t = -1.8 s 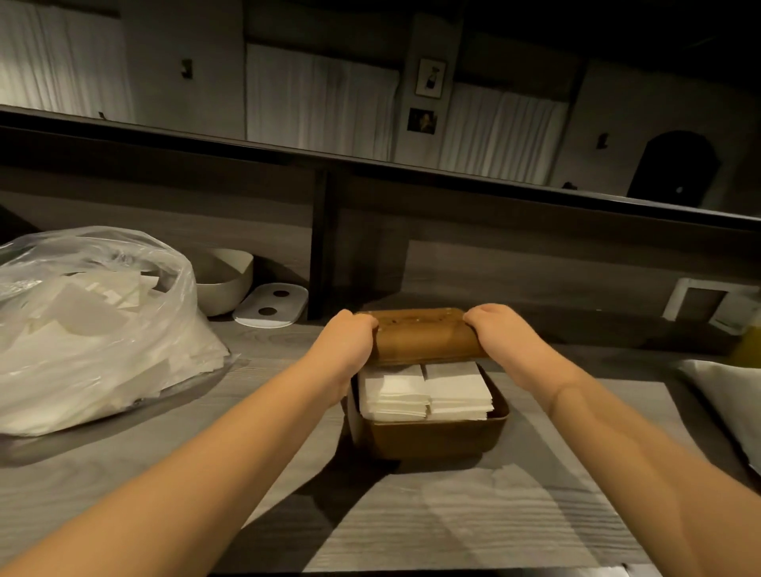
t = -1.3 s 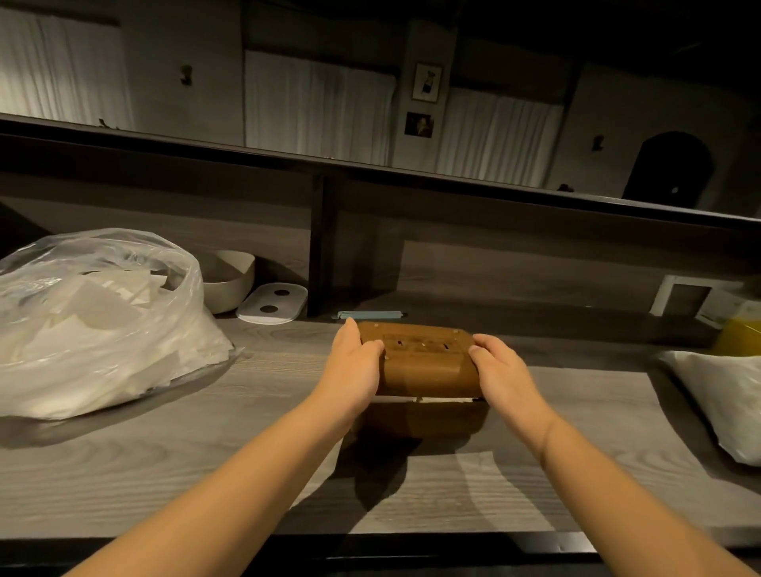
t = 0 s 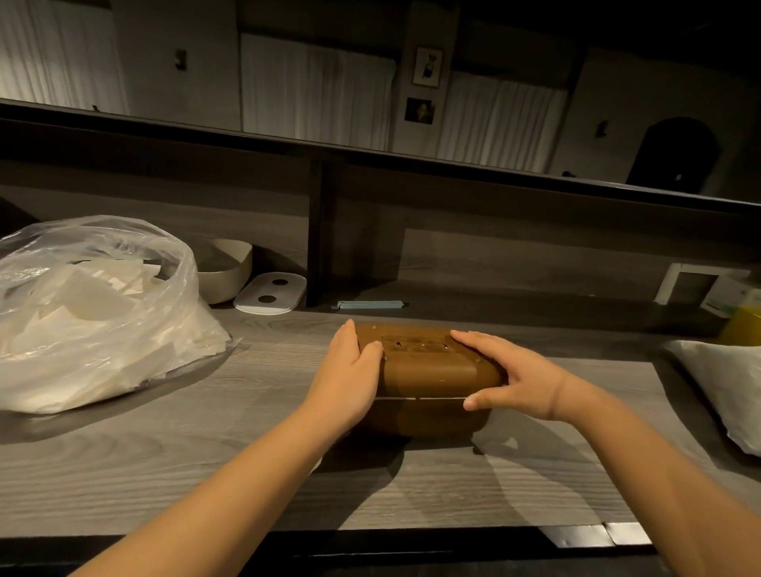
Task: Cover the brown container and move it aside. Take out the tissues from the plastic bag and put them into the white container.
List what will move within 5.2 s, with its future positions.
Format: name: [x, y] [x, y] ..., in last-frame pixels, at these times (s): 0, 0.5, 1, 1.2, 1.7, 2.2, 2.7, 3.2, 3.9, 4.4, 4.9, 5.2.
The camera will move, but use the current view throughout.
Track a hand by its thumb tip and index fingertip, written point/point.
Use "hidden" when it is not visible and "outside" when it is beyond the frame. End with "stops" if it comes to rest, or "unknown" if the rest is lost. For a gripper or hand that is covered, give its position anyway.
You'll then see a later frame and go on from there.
brown container lid: [428, 360] [429, 367] [430, 371] [430, 374] [420, 363] [400, 318] [389, 289] stops
brown container base: [426, 416] [425, 424] [426, 430] [426, 434] [418, 418] [398, 358] [385, 316] stops
white container: [221, 270] [221, 270] [221, 270] [221, 270] [221, 270] [221, 270] [221, 270] [233, 253] [251, 338] [340, 366] [349, 358] [349, 358]
white lid with two holes: [272, 293] [272, 293] [272, 293] [272, 293] [272, 293] [272, 293] [272, 293] [271, 300] [364, 390] [464, 397] [454, 399] [454, 399]
left hand: [377, 334]/[366, 318] [374, 341]/[348, 314] [372, 342]/[345, 312] [368, 345]/[347, 314] [366, 337]/[348, 314] [376, 311]/[366, 295] [323, 283]/[318, 256] [240, 285]/[241, 265] [330, 356]/[339, 345] [388, 393]/[407, 367] [290, 313]/[296, 310] [70, 319]/[96, 279]
right hand: [457, 400]/[446, 329] [461, 412]/[451, 331] [475, 417]/[454, 342] [473, 417]/[454, 353] [459, 386]/[443, 339] [418, 332]/[420, 296] [322, 293]/[318, 291] [258, 329]/[266, 325] [339, 428]/[337, 418] [445, 423]/[451, 423] [292, 314]/[282, 311] [103, 308]/[92, 301]

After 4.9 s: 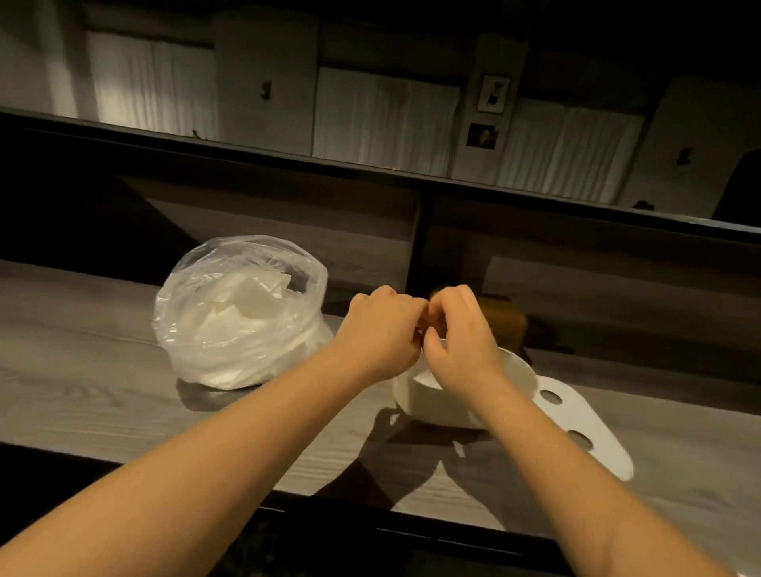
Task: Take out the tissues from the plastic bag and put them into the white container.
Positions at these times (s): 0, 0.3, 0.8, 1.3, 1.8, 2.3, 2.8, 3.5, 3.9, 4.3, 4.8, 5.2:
stack of white tissues: hidden hidden hidden [221, 273] [157, 277] [141, 267] [292, 273] [382, 336] [366, 339] [385, 339] [366, 339] [359, 341]
single long white tissue: hidden hidden hidden hidden hidden hidden [326, 330] [348, 421] stops
left hand: [423, 325]/[426, 323] [243, 314]/[260, 283] [218, 324]/[205, 256] [224, 282]/[219, 264] [155, 267]/[152, 254] [141, 263]/[146, 257] [287, 268]/[291, 258] [362, 333]/[373, 332] [327, 297]/[355, 302] [361, 332]/[370, 335] [329, 302]/[351, 302] [323, 303]/[340, 300]
right hand: [425, 327]/[424, 323] [273, 307]/[264, 301] [276, 273]/[277, 282] [222, 273]/[223, 272] [226, 343]/[249, 310] [260, 284]/[266, 273] [382, 325]/[391, 309] [397, 319]/[397, 301] [371, 343]/[383, 327] [415, 315]/[411, 296] [372, 352]/[380, 332] [374, 370]/[379, 356]

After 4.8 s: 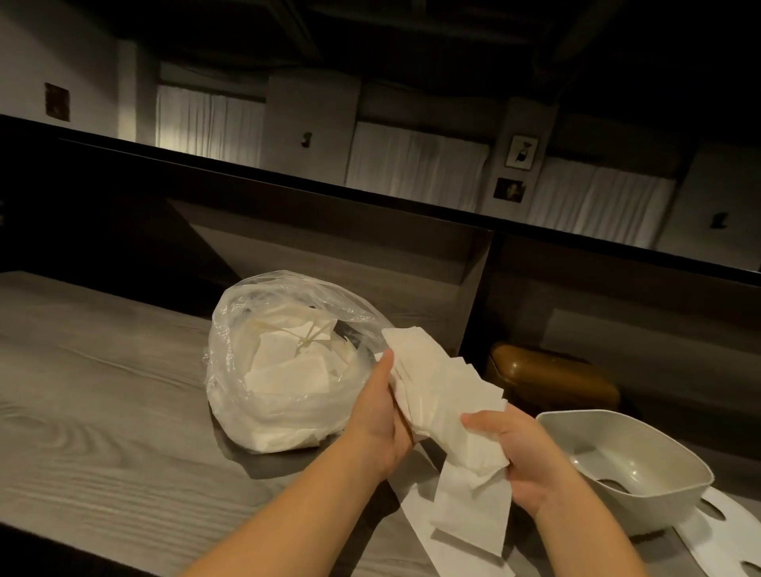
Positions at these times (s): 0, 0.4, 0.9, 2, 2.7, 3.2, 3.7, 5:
stack of white tissues: [440, 402] [431, 404] [441, 392] [444, 400] [448, 396] [451, 400] [450, 450] [466, 442]
left hand: [396, 351]/[421, 353] [387, 352]/[405, 349] [403, 365]/[413, 357] [403, 358]/[425, 361] [434, 376]/[449, 370] [413, 379]/[414, 382] [442, 394]/[464, 428] [452, 457]/[467, 439]
right hand: [451, 421]/[459, 395] [455, 447]/[458, 427] [476, 397]/[485, 378] [468, 402]/[482, 383] [466, 398]/[468, 377] [496, 392]/[507, 365] [471, 424]/[475, 398] [513, 355]/[533, 343]

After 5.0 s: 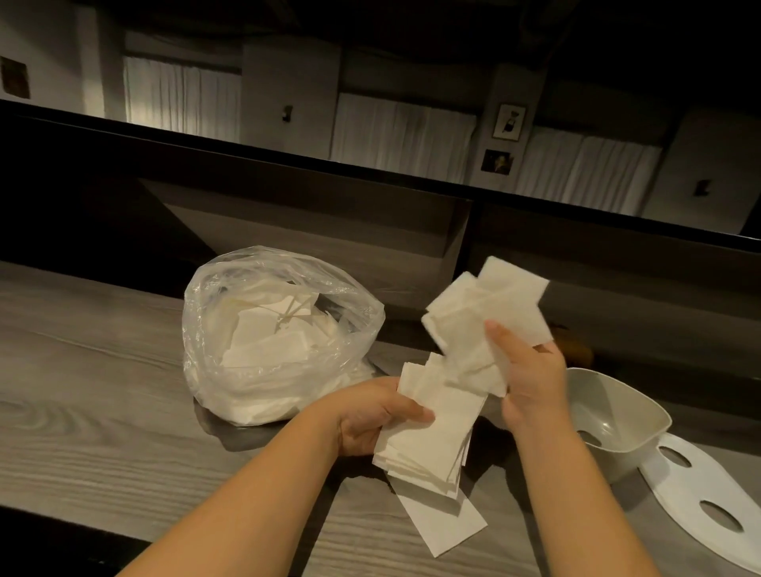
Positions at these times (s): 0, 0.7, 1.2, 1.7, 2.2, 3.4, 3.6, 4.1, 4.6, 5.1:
stack of white tissues: [442, 404] [424, 364] [420, 369] [426, 366] [436, 390] [428, 402] [426, 402] [420, 394] [387, 336] [390, 354]
single long white tissue: [438, 514] [438, 514] [438, 514] [438, 514] [438, 514] [438, 514] [438, 514] [438, 514] [438, 514] [415, 453]
left hand: [429, 420]/[444, 402] [401, 355]/[414, 349] [390, 344]/[405, 346] [393, 347]/[405, 351] [432, 379]/[437, 375] [435, 380]/[437, 380] [434, 407]/[436, 386] [414, 408]/[424, 378] [390, 336]/[367, 300] [391, 338]/[374, 323]
right hand: [486, 321]/[506, 308] [448, 340]/[472, 329] [450, 340]/[465, 336] [496, 324]/[508, 311] [454, 339]/[471, 337] [432, 357]/[455, 336] [443, 341]/[447, 346] [480, 318]/[481, 318] [415, 407]/[440, 428] [425, 407]/[424, 409]

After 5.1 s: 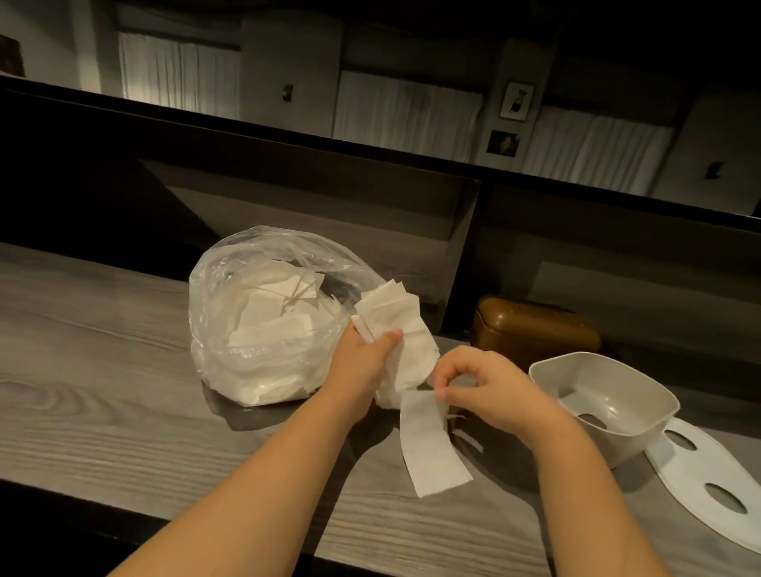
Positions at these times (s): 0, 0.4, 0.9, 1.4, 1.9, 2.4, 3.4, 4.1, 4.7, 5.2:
stack of white tissues: [397, 338] [420, 379] [405, 347] [439, 357] [443, 367] [443, 369] [438, 374] [436, 367] [437, 378] [435, 375]
single long white tissue: [428, 438] [454, 395] hidden hidden hidden hidden hidden hidden hidden hidden
left hand: [398, 322]/[381, 308] [421, 352]/[419, 353] [411, 337]/[406, 328] [424, 358]/[413, 314] [433, 395]/[407, 298] [430, 390]/[412, 307] [423, 387]/[413, 305] [420, 370]/[401, 308] [434, 411]/[424, 316] [431, 397]/[412, 307]
right hand: [432, 391]/[432, 393] [446, 338]/[441, 336] [432, 344]/[443, 348] [444, 359]/[462, 332] [448, 378]/[461, 336] [442, 383]/[458, 345] [436, 384]/[455, 346] [443, 374]/[457, 345] [424, 398]/[450, 334] [436, 385]/[454, 329]

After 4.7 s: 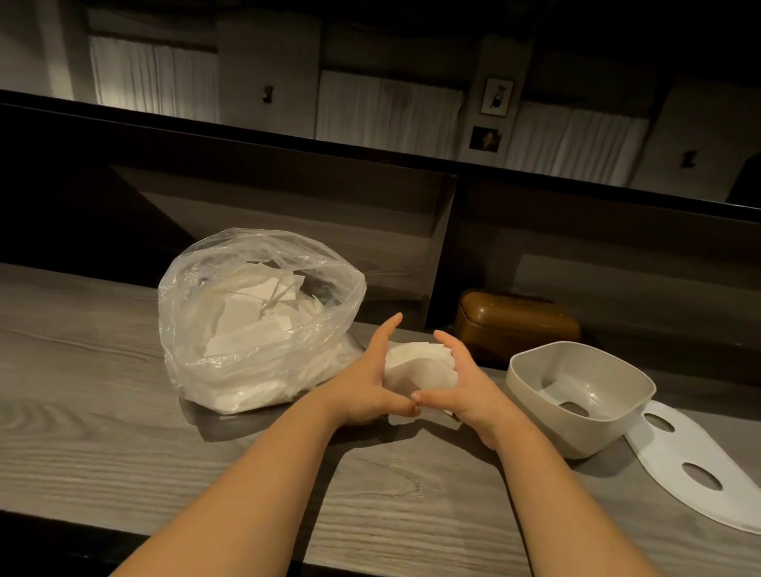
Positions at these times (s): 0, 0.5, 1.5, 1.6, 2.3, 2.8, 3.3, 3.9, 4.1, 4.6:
stack of white tissues: [420, 375] [417, 372] [414, 381] [414, 375] [401, 368] [404, 373] [405, 378] [408, 380] [409, 378] [404, 374]
left hand: [417, 408]/[404, 314] [413, 394]/[392, 305] [407, 344]/[397, 322] [405, 336]/[389, 308] [415, 355]/[419, 355] [417, 358]/[420, 354] [420, 363]/[428, 363] [417, 382]/[435, 369] [420, 380]/[435, 370] [406, 341]/[421, 357]
right hand: [407, 396]/[432, 330] [418, 382]/[434, 325] [407, 366]/[408, 355] [406, 364]/[407, 347] [411, 350]/[417, 332] [418, 348]/[421, 351] [424, 342]/[426, 323] [449, 323]/[443, 324] [452, 316]/[446, 318] [449, 306]/[441, 311]

